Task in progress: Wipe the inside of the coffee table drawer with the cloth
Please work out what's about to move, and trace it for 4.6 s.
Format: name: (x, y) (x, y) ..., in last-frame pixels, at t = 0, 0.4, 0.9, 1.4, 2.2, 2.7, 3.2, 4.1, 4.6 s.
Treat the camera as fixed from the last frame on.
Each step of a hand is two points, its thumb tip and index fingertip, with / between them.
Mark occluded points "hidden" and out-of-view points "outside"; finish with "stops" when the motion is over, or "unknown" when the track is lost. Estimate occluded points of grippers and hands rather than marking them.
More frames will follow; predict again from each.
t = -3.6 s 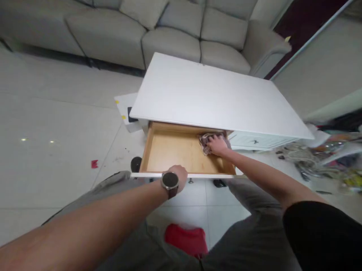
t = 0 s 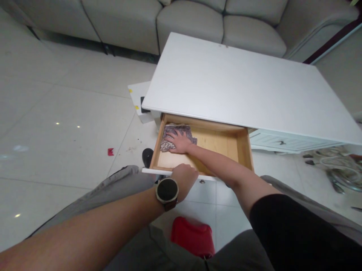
patterned mauve cloth: (177, 138) (215, 141) (213, 157) (175, 150) (223, 159) (208, 157) (175, 150) (223, 142) (217, 150)
right hand: (169, 152)/(164, 140) (210, 151)/(206, 140) (211, 169)/(202, 163) (167, 159)/(161, 154) (223, 165)/(215, 157) (206, 169)/(196, 161) (168, 160)/(161, 151) (219, 149)/(215, 138) (213, 160)/(207, 149)

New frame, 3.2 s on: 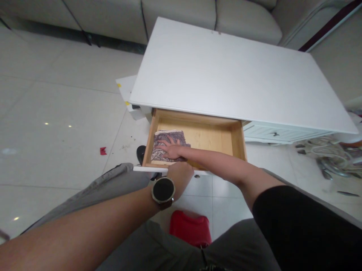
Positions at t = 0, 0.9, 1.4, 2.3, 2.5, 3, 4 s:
patterned mauve cloth: (169, 146) (217, 136) (212, 144) (192, 151) (203, 138) (173, 145) (185, 143)
right hand: (162, 157)/(155, 148) (213, 143)/(209, 133) (207, 155)/(202, 144) (193, 160)/(185, 152) (193, 139)/(195, 130) (168, 152)/(163, 143) (182, 152)/(178, 142)

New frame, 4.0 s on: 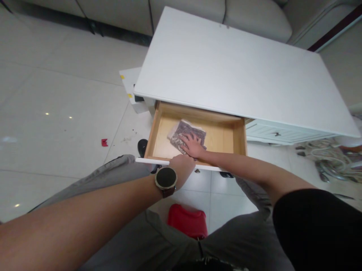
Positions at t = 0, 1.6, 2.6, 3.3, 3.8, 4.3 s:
patterned mauve cloth: (187, 138) (230, 169) (161, 146) (236, 149) (237, 133) (225, 132)
wooden drawer with white front: (198, 139) (197, 141) (200, 139) (201, 134) (202, 126) (201, 126)
right hand: (184, 147)/(180, 137) (234, 177)/(226, 162) (154, 154)/(146, 140) (237, 156)/(230, 142) (233, 139)/(231, 127) (218, 138)/(218, 123)

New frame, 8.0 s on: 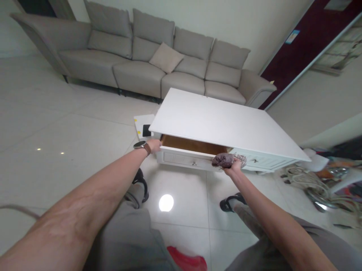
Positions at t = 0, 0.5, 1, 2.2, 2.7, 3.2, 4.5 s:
patterned mauve cloth: hidden (218, 164) (223, 163) (186, 148) (187, 149) (163, 147) (199, 170)
left hand: (160, 151)/(161, 150) (159, 151)/(161, 149) (158, 149)/(161, 148) (164, 143)/(166, 142) unknown

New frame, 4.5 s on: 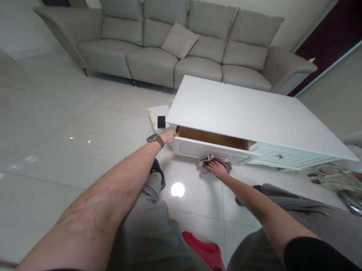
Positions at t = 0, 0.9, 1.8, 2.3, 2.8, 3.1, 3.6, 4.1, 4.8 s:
patterned mauve cloth: (214, 164) (193, 162) (205, 144) (204, 143) (238, 151) (242, 152) stops
right hand: (211, 169)/(206, 169) (196, 164)/(191, 162) (205, 149)/(206, 142) (204, 149)/(206, 143) (235, 156)/(239, 150) (238, 155)/(244, 150) stops

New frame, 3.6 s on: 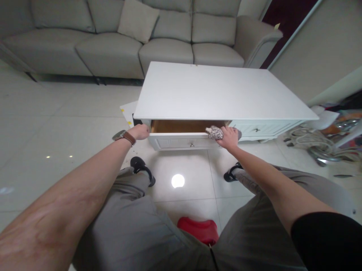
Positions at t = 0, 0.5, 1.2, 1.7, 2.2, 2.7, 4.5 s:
patterned mauve cloth: (220, 134) (220, 134) (220, 134) (220, 134) (220, 134) (220, 134) (222, 161)
right hand: (216, 138)/(221, 132) (216, 138)/(221, 132) (216, 138)/(221, 132) (216, 138)/(221, 132) (216, 138)/(221, 132) (216, 138)/(220, 131) (223, 161)/(223, 158)

